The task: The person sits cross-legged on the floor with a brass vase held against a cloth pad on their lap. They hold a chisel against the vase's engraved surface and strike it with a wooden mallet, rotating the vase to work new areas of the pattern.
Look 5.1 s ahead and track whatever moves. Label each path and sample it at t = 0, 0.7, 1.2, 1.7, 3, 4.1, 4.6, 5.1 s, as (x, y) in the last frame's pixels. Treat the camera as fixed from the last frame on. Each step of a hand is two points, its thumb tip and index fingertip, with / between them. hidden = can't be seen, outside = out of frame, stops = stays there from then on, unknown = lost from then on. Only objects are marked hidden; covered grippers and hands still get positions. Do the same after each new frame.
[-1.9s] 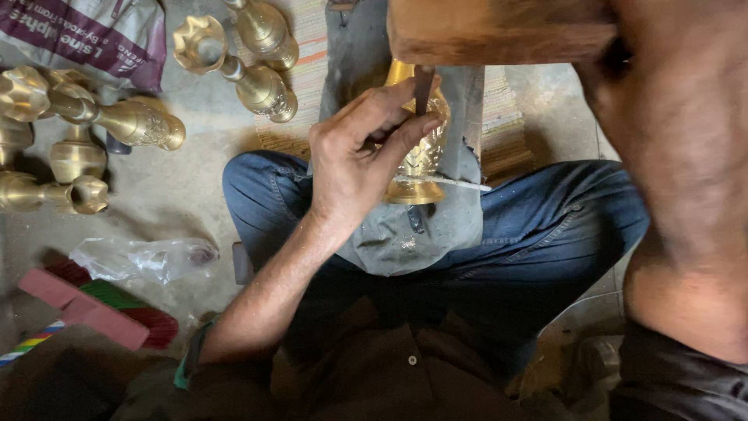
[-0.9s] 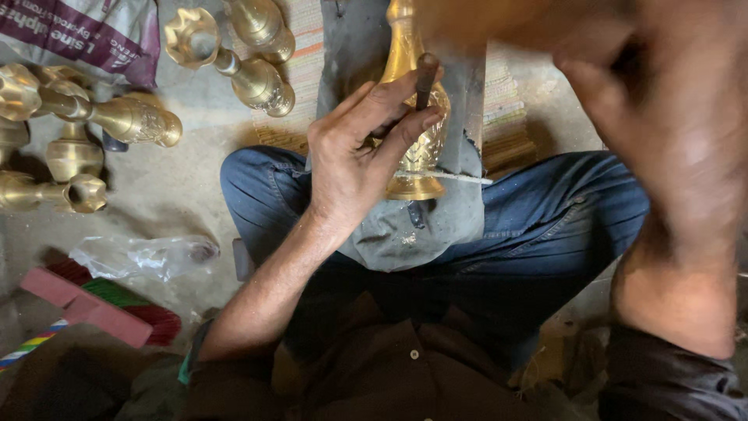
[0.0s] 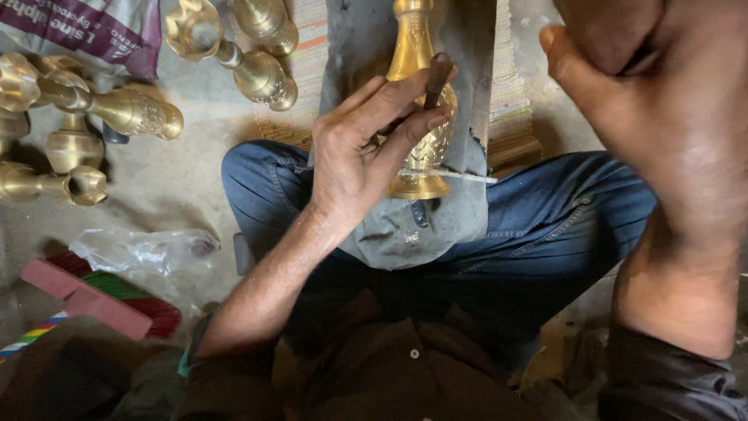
wooden mallet: (610, 29) (511, 43) (565, 12) (536, 10) (546, 32) (562, 102) (667, 66) (598, 115)
small metal chisel: (435, 85) (433, 95) (438, 86) (414, 76) (443, 82) (481, 118) (463, 101) (492, 116)
left hand: (436, 123)/(427, 80) (430, 124)/(427, 80) (432, 121)/(429, 73) (425, 108)/(415, 68) (439, 122)/(432, 81) (471, 147)/(484, 104) (453, 135)/(453, 93) (474, 144)/(488, 105)
right hand: (575, 65)/(602, 31) (583, 69)/(615, 30) (583, 63)/(607, 43) (589, 45)/(604, 28) (579, 49)/(611, 26) (588, 111)/(615, 103) (601, 103)/(637, 77) (564, 122)/(596, 115)

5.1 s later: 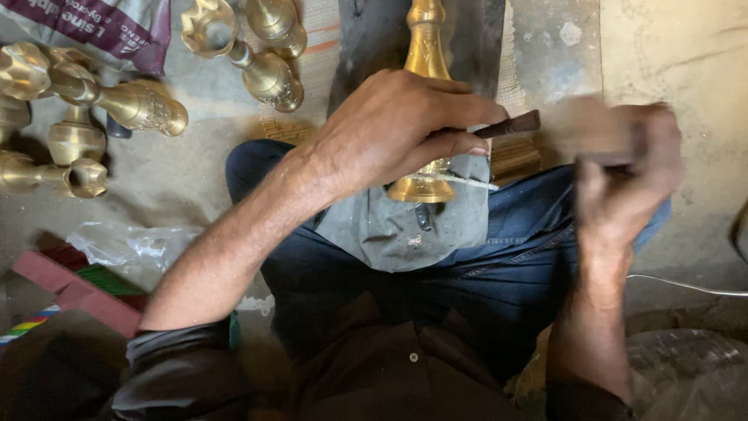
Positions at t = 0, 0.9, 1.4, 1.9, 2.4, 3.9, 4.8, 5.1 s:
wooden mallet: (598, 131) (481, 14) (441, 46) (384, 60) (472, 12) (517, 16) (423, 66) (427, 72)
small metal chisel: (500, 127) (391, 105) (397, 111) (391, 124) (420, 82) (421, 88) hidden hidden
left hand: (482, 154)/(496, 116) (415, 125)/(399, 102) (416, 126)/(392, 124) (416, 136)/(389, 140) (433, 114)/(419, 79) (436, 118)/(418, 83) (425, 130)/(399, 140) (430, 136)/(413, 125)
right hand: (566, 136)/(596, 131) (575, 51)/(589, 18) (551, 54)/(550, 19) (531, 60)/(529, 32) (586, 38)/(600, 10) (560, 56)/(569, 40) (551, 64)/(558, 10) (560, 82)/(552, 35)

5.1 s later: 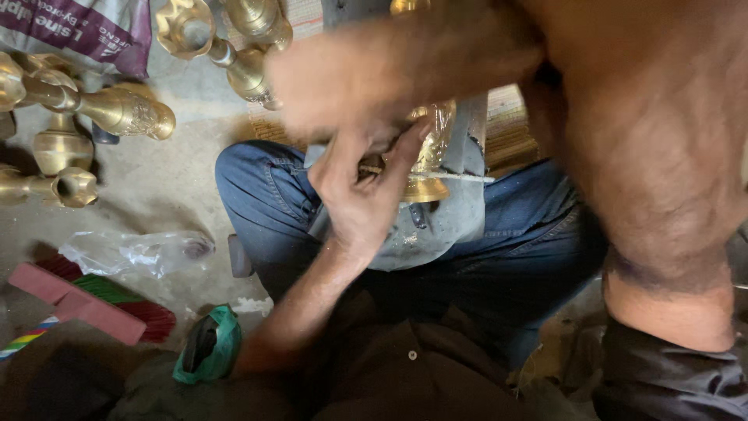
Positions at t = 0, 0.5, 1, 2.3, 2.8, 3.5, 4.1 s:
wooden mallet: (409, 68) (550, 41) (633, 98) (439, 43) (555, 21) (531, 19) (529, 26)
small metal chisel: hidden (481, 92) (500, 111) (344, 70) (457, 61) (454, 66) (454, 70)
engraved brass vase: (430, 124) (430, 124) (430, 124) (406, 105) (421, 113) stops
left hand: (419, 133)/(400, 122) (468, 127)/(467, 85) (486, 143)/(500, 103) (360, 75)/(353, 42) (458, 93)/(448, 57) (457, 98)/(449, 50) (456, 102)/(447, 58)
right hand: (550, 73)/(538, 24) (585, 85)/(604, 56) (586, 112)/(614, 102) (414, 127)/(437, 46) (518, 69)/(569, 10) (581, 44)/(616, 58) (560, 65)/(588, 54)

